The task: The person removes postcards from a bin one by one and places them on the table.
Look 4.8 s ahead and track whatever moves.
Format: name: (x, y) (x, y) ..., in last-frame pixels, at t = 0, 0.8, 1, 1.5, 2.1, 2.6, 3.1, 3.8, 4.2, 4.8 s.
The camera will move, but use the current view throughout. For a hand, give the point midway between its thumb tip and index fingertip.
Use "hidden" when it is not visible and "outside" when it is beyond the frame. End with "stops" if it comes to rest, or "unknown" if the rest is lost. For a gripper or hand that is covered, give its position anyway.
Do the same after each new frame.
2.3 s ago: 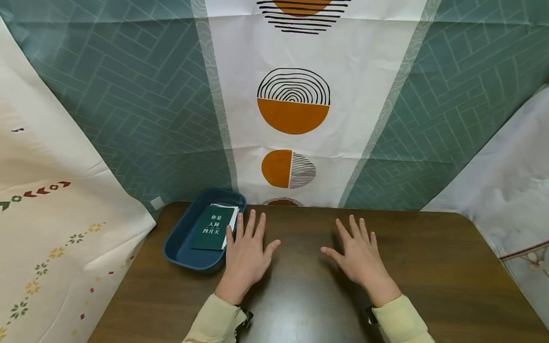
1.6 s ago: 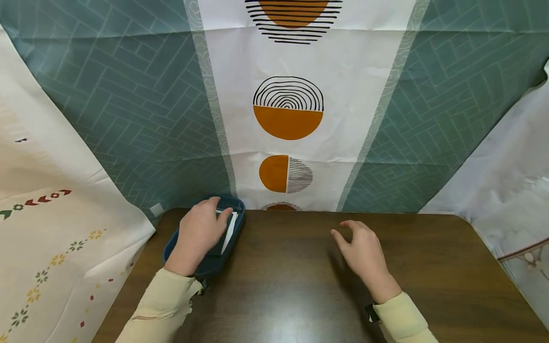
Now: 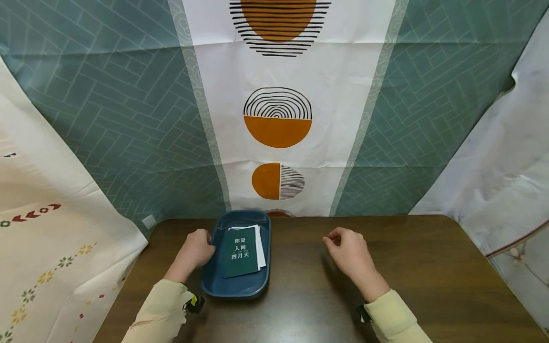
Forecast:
dark blue plastic bin: (238, 254) (249, 254) stops
dark green postcard: (241, 252) (241, 252) (241, 252) (249, 250) (254, 251) (250, 250) (250, 252) (252, 244) (264, 231) (302, 221)
left hand: (206, 249) (220, 248) stops
right hand: (324, 240) (272, 237) (260, 240) (251, 253) (251, 257) (250, 254) (255, 246) (260, 245) (271, 234) (313, 228)

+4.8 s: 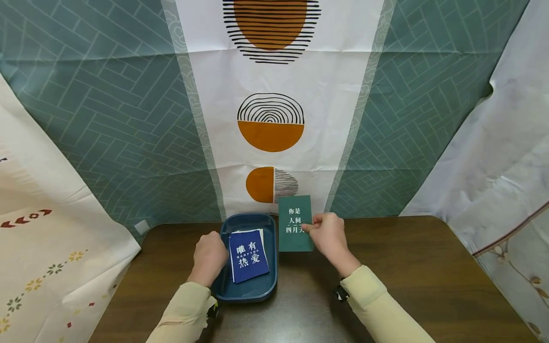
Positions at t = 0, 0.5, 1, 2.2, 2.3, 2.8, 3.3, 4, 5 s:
dark green postcard: (295, 223) (308, 237) (302, 243) (300, 246) stops
right hand: (306, 229) (317, 241) (311, 246) (308, 247) (308, 247) (301, 240) (253, 235) (243, 256) (246, 258)

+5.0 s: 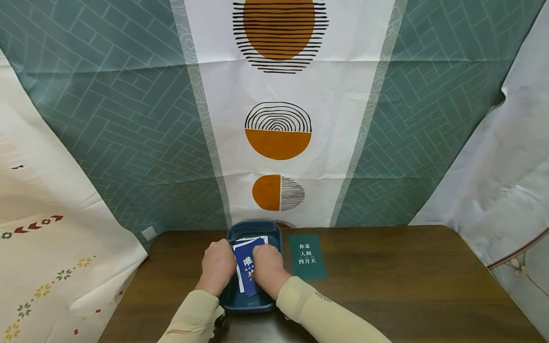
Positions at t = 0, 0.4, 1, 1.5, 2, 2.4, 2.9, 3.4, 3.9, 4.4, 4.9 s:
blue postcard with bold white text (唯有热爱): (253, 265) (254, 265) (251, 264) (255, 258) (281, 237) (311, 231) (324, 240) (319, 249) (317, 254) stops
right hand: (252, 266) (256, 261) (257, 256) (260, 254) (288, 236) (318, 234) (332, 244) (328, 250) (326, 255) stops

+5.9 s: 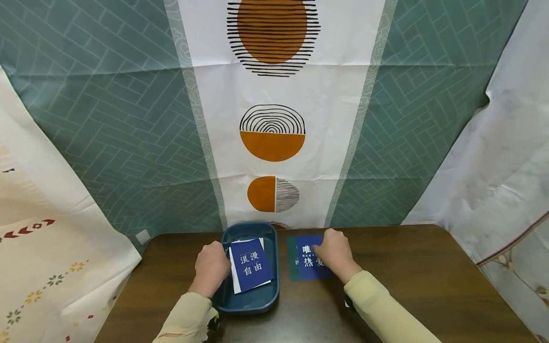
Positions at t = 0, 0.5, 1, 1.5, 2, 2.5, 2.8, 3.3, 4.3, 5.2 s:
blue postcard with thin white text (浪漫自由): (251, 264) (251, 264) (251, 264) (250, 264) (249, 263) (248, 264) (251, 263) (261, 240) (321, 244) (326, 256)
right hand: (315, 249) (275, 241) (247, 250) (247, 262) (244, 274) (249, 263) (253, 257) (269, 242) (329, 248) (334, 258)

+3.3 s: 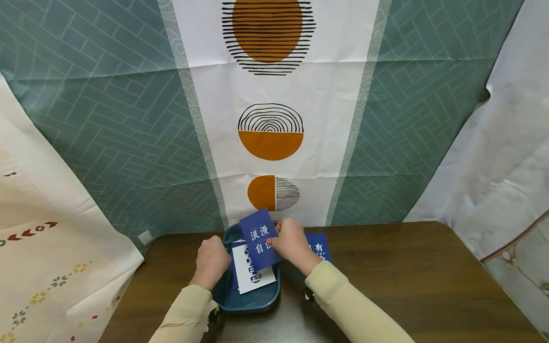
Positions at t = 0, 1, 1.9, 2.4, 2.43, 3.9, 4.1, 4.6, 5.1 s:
blue postcard with thin white text (浪漫自由): (261, 239) (322, 242) (327, 254) stops
right hand: (269, 241) (330, 246) (335, 256) (335, 258) (335, 258) (335, 254) (335, 253) (334, 250) (306, 237)

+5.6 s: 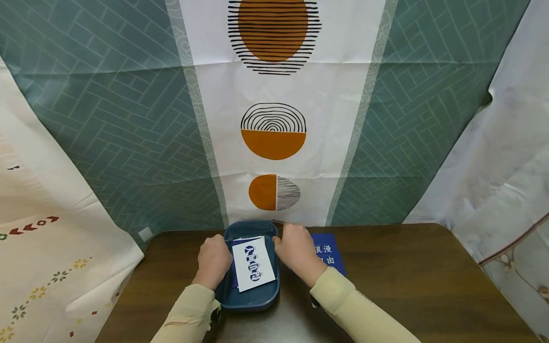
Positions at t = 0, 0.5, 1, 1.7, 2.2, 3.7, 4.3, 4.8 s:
right hand: (276, 238) (249, 250) (247, 265) (246, 272) (245, 273) (254, 259) (256, 255) (259, 253)

